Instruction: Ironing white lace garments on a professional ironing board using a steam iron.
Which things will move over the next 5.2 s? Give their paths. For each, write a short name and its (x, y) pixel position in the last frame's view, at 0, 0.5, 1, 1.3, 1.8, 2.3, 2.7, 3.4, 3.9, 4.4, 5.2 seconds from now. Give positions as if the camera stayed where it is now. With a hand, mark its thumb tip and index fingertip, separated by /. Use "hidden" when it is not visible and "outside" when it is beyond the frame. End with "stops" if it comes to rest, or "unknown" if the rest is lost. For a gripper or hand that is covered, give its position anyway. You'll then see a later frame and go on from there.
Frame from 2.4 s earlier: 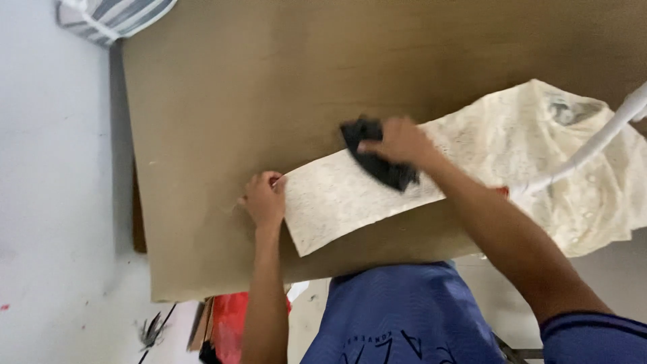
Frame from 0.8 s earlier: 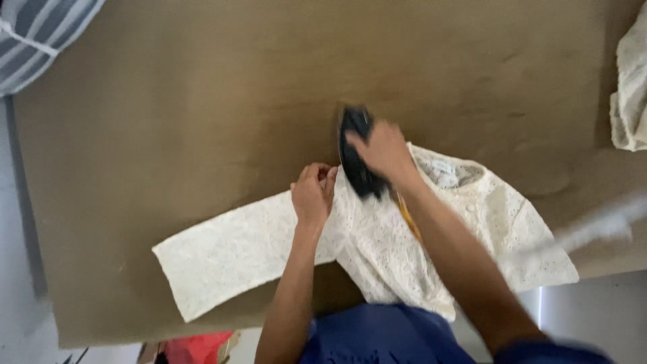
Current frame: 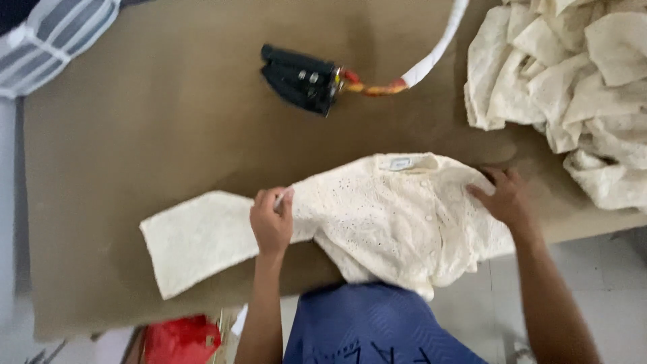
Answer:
black steam iron: (300, 82) (300, 82) (300, 82) (300, 82) (300, 82) (298, 117) (297, 133) (262, 253) (258, 274) (343, 207) (406, 246)
cream lace long-sleeved garment: (389, 222) (331, 321) (310, 239) (318, 219) (302, 204) (302, 204) (302, 204) (315, 208) (302, 222) (302, 222) (328, 220)
left hand: (289, 192)/(285, 193) (145, 363)/(148, 362) (161, 179)/(159, 182) (248, 164)/(231, 155) (294, 152)/(274, 132) (276, 148)/(260, 133) (253, 209)/(247, 199) (195, 203)/(193, 201) (176, 245)/(193, 234) (315, 161)/(326, 150) (441, 147)/(451, 141)
right hand: (469, 186)/(484, 173) (536, 262)/(543, 272) (439, 118)/(456, 129) (379, 139)/(389, 127) (289, 74)/(306, 59) (271, 114)/(294, 97) (264, 130)/(287, 123) (216, 266)/(240, 247) (216, 280)/(244, 267) (316, 189)/(336, 197) (388, 236)/(404, 233)

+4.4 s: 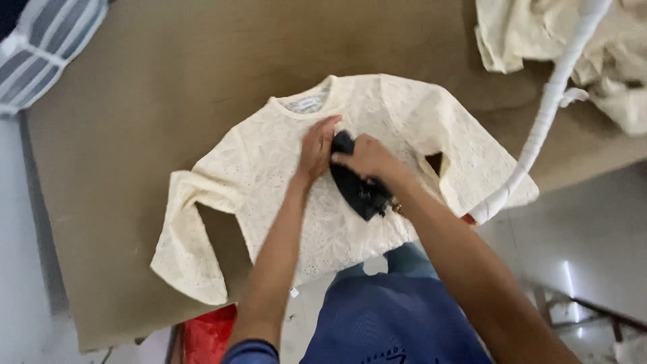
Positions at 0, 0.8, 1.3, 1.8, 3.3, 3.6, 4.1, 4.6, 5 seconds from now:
black steam iron: (359, 178) (428, 208) (497, 164) (514, 117) (514, 117) (514, 117) (514, 117) (514, 117) (507, 113)
cream lace long-sleeved garment: (329, 197) (346, 193) (341, 186) (340, 186) (286, 82) (295, 100) (300, 93) (301, 99) (296, 95)
left hand: (327, 131)/(336, 119) (451, 103)/(459, 95) (305, 203)/(295, 194) (219, 203)/(225, 217) (370, 146)/(356, 131) (373, 164)/(340, 148) (366, 177)/(359, 184) (407, 172)/(400, 152) (476, 164)/(463, 136)
right hand: (331, 160)/(352, 167) (411, 197)/(426, 193) (486, 149)/(502, 147) (424, 111)/(448, 126) (369, 52)/(374, 26) (423, 148)/(423, 122) (480, 169)/(476, 162) (478, 179)/(470, 166) (499, 109)/(514, 85)

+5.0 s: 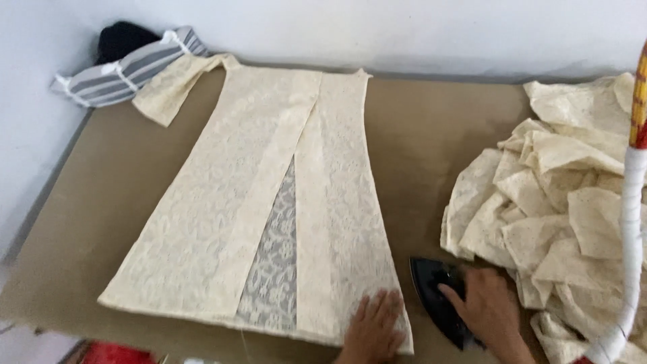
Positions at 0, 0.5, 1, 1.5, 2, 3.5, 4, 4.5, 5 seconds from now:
black steam iron: (447, 300) (367, 160) (389, 246) (356, 263) (302, 200) (262, 330) (261, 273) (280, 186) (225, 294)
cream lace long-sleeved garment: (283, 197) (283, 197) (283, 197) (277, 206) (271, 204) (277, 208) (278, 193) (285, 205) (278, 230)
left hand: (403, 334)/(401, 300) (402, 333)/(400, 304) (390, 329)/(398, 316) (307, 278)/(303, 275) (304, 318)/(308, 325) (221, 299)/(224, 288) (228, 321)/(229, 317) (230, 323)/(236, 320) (193, 311)/(200, 296)
right hand: (441, 292)/(462, 277) (352, 137)/(370, 137) (373, 222)/(384, 228) (339, 244)/(352, 241) (280, 185)/(296, 181) (234, 322)/(259, 316) (250, 251)/(268, 257) (270, 161)/(288, 166) (214, 272)/(237, 278)

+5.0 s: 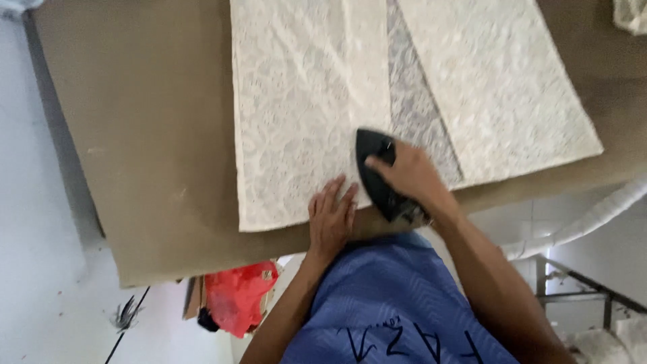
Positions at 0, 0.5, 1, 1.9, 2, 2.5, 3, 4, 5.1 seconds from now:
black steam iron: (386, 176) (353, 222) (303, 241) (286, 178) (286, 118) outside (238, 33) (246, 236) (563, 140)
cream lace long-sleeved garment: (384, 81) (384, 81) (383, 75) (385, 59) (387, 45) (348, 57) (373, 65) (367, 81) (367, 81)
left hand: (355, 205)/(357, 188) (289, 229)/(279, 210) (250, 203)/(238, 198) (247, 60)/(242, 61) (243, 57)/(247, 64) (236, 81)/(250, 98) (250, 136)/(255, 144) (218, 236)/(230, 247) (348, 166)/(342, 158)
right hand: (367, 157)/(383, 156) (329, 238)/(344, 219) (273, 261)/(291, 241) (270, 156)/(294, 154) (266, 96)/(286, 99) outside (211, 1)/(227, 16) (210, 243)/(239, 228) (550, 117)/(560, 125)

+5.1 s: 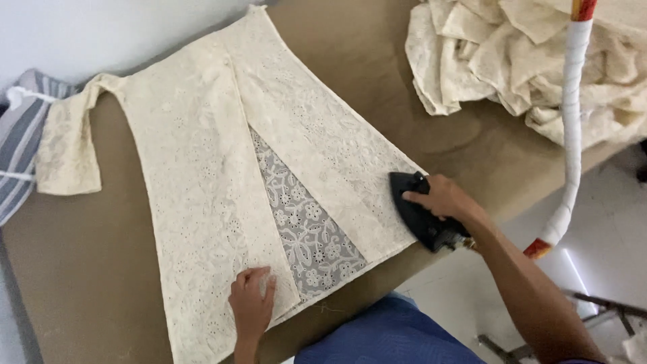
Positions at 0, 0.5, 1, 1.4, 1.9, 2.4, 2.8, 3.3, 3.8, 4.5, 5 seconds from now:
black steam iron: (427, 211) (411, 110) (447, 84) stops
cream lace long-sleeved garment: (258, 187) (269, 186) (298, 233) (319, 258) (373, 281) (428, 338) (635, 361) outside outside outside outside
left hand: (269, 280)/(267, 272) (175, 281)/(156, 287) outside (227, 278)/(203, 284) (333, 335)/(322, 318) outside (629, 281)/(627, 277) outside outside outside (546, 202)/(540, 182)
right hand: (405, 199)/(420, 200) (397, 126)/(407, 105) unknown

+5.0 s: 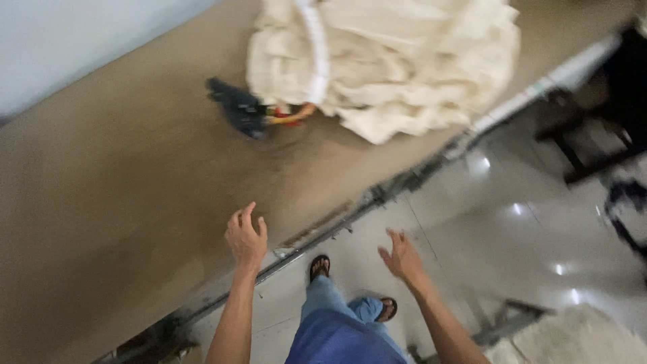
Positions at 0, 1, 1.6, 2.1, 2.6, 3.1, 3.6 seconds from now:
left hand: (261, 221)/(254, 206) (199, 250)/(183, 244) stops
right hand: (380, 251)/(387, 233) (273, 147)/(276, 129) (269, 168)/(273, 153) stops

